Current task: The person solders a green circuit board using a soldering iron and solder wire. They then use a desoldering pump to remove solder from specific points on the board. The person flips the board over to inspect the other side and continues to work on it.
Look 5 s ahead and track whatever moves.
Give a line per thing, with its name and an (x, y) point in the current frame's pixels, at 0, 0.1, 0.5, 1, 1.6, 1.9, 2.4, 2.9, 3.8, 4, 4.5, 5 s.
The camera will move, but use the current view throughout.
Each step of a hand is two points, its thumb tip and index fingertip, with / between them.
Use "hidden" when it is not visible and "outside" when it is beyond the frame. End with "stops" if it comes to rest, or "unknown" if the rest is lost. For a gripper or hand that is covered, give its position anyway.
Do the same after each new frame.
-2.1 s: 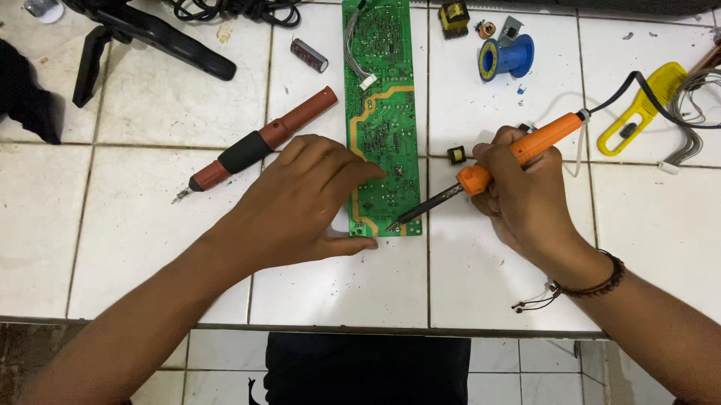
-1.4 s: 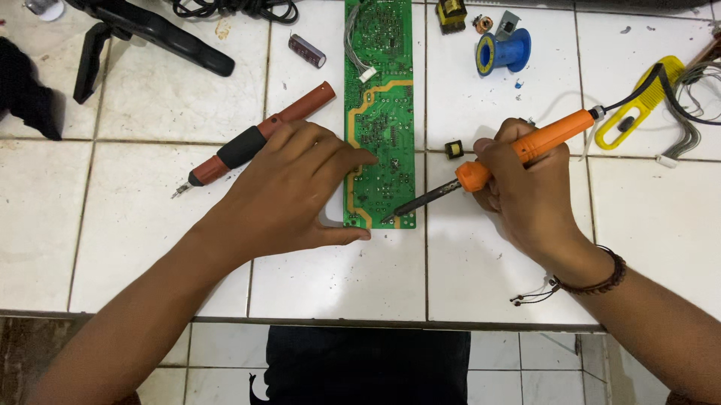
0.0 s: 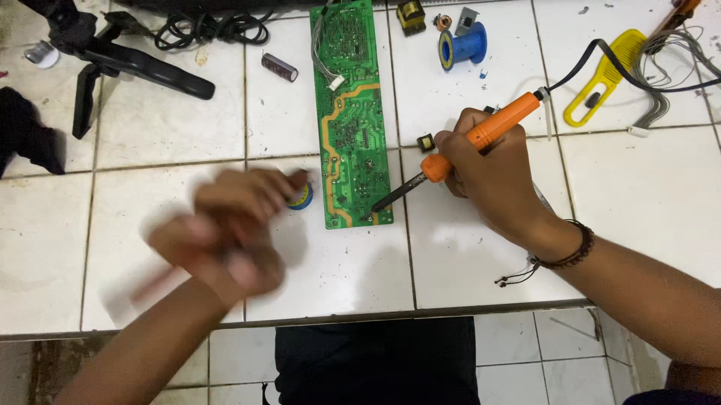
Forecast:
orange soldering iron: (453, 158) (457, 158) (457, 160) (455, 156) (454, 138) (417, 170) (418, 168) (471, 117) (456, 151) (454, 153) stops
red and black desoldering pump: (214, 247) (291, 311) (364, 322) (352, 322) (212, 159) (240, 165) (242, 167) (215, 161) (205, 208) (211, 212) (216, 215) (330, 310)
left hand: (242, 265)/(206, 232) (303, 351)/(307, 324) (377, 386)/(391, 401) (347, 388)/(345, 384) (181, 157)/(168, 130) (220, 161)/(209, 134) (222, 163)/(211, 135) (192, 156)/(179, 130) (229, 220)/(207, 191) (239, 225)/(219, 198) (245, 226)/(225, 200) (343, 376)/(340, 366)
right hand: (441, 139)/(475, 159) (442, 135)/(477, 156) (443, 139)/(480, 160) (446, 142)/(477, 159) (451, 178)/(426, 175) (379, 230)/(397, 204) (381, 220)/(394, 201) (427, 162)/(440, 145) (442, 117)/(475, 148) (441, 121)/(475, 153) stops

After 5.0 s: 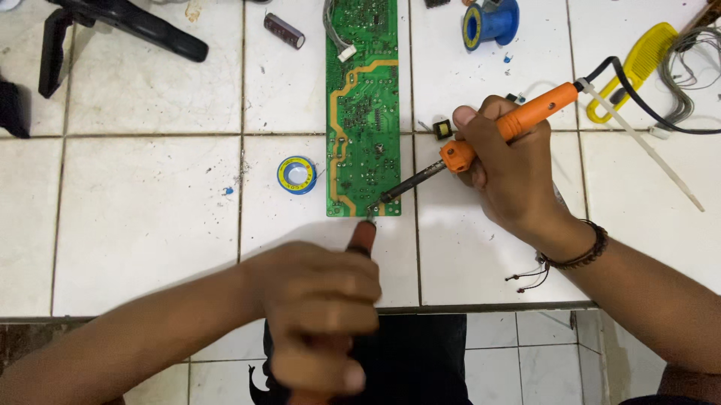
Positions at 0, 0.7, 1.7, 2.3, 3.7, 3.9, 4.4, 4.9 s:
orange soldering iron: (474, 146) (468, 151) (467, 151) (497, 118) (503, 115) (560, 82) outside outside
red and black desoldering pump: (338, 309) (365, 320) (369, 308) (301, 211) (214, 212) (219, 238) (231, 118) (203, 134)
left hand: (350, 382)/(350, 374) outside/(391, 360) (395, 366)/(396, 384) (348, 223)/(365, 205) (213, 237)/(232, 241) (256, 253)/(247, 224) (272, 111)/(278, 102) (274, 115)/(276, 67)
right hand: (462, 110)/(495, 148) (453, 122)/(488, 152) (452, 124)/(490, 156) (496, 81)/(517, 126) (538, 70)/(501, 107) (670, 41)/(595, 64) outside outside/(674, 329)

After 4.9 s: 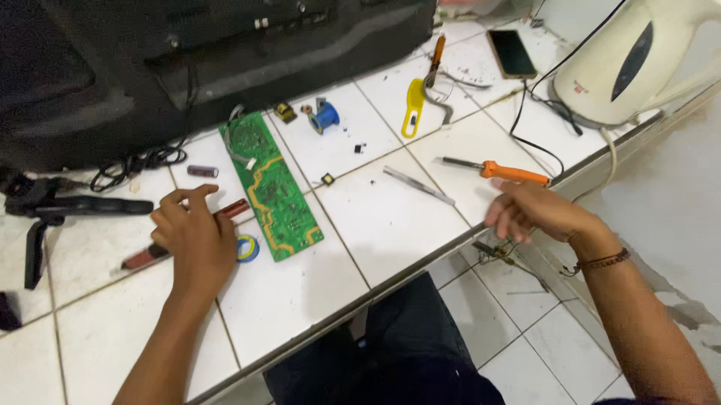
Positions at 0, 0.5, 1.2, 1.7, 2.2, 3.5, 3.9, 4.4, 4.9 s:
red and black desoldering pump: (184, 239) (162, 236) stops
green circuit board: (272, 186) (263, 188) (211, 180) (224, 189) (229, 195) (225, 192) (238, 211) (195, 224) (217, 219)
metal tweezers: (419, 186) (419, 186) (397, 202) (270, 254) (274, 259) (301, 251) (298, 264) (335, 229) (342, 220)
left hand: (219, 220)/(211, 194) (295, 264)/(285, 231) (217, 217)/(205, 228) (223, 245)/(220, 262) (245, 257)/(237, 262) (271, 244)/(218, 210) (297, 233)/(235, 208) (254, 235)/(186, 222) (277, 242)/(212, 227)
right hand: (492, 180)/(485, 220) (419, 213)/(435, 196) (406, 216)/(404, 208) (273, 262)/(263, 252) (273, 269)/(264, 262) (296, 249)/(310, 277) (294, 269)/(313, 296) (325, 240)/(335, 262) (336, 216)/(335, 226)

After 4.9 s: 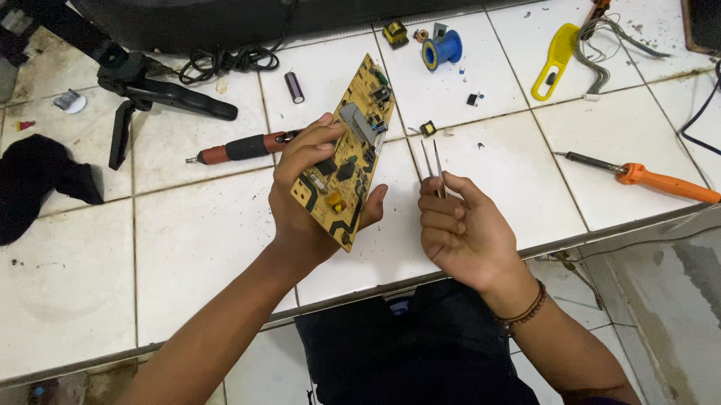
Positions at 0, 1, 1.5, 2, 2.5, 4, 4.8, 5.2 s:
green circuit board: (349, 149) (348, 158) (350, 155) (353, 160) (378, 201) (318, 184) (364, 162) (357, 157)
metal tweezers: (436, 178) (426, 249) (391, 264) (392, 273) (479, 288) (479, 286) (481, 188) (481, 188)
left hand: (386, 190)/(328, 155) (389, 196)/(325, 153) (393, 193)/(338, 157) (398, 195)/(351, 165) (439, 225)/(467, 240) (368, 232)/(270, 206) (378, 194)/(425, 201) (337, 211)/(365, 124)
right hand: (445, 175)/(442, 186) (416, 261)/(401, 246) (388, 278)/(382, 253) (389, 277)/(388, 263) (462, 309)/(456, 299) (453, 287)/(451, 288) (506, 204)/(509, 177) (691, 213)/(652, 224)

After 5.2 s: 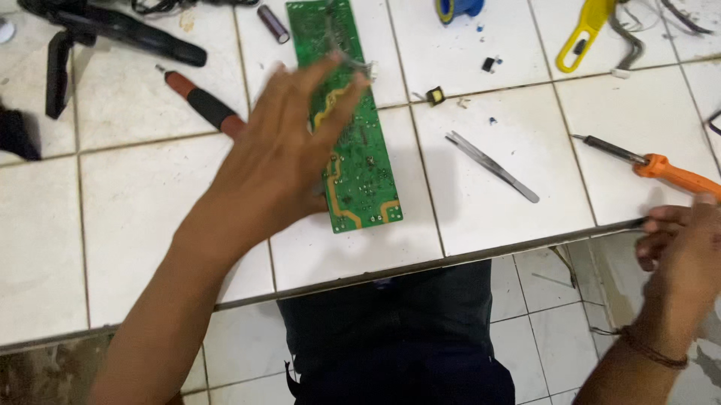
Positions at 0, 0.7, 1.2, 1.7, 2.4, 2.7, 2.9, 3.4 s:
orange soldering iron: (660, 169) (595, 148) (551, 134) (377, 133) (385, 164) (406, 85) (435, 122) (448, 159)
small blue solder spool with yellow label: hidden (247, 189) (252, 213) (318, 240) (286, 273) (285, 276) (294, 271) (294, 272)
left hand: (321, 181)/(358, 74) (228, 189)/(246, 138) (261, 234)/(247, 180) (344, 273)/(317, 214) (321, 249)/(312, 250) (314, 255)/(307, 258) (321, 250)/(310, 253) (319, 247)/(308, 255)

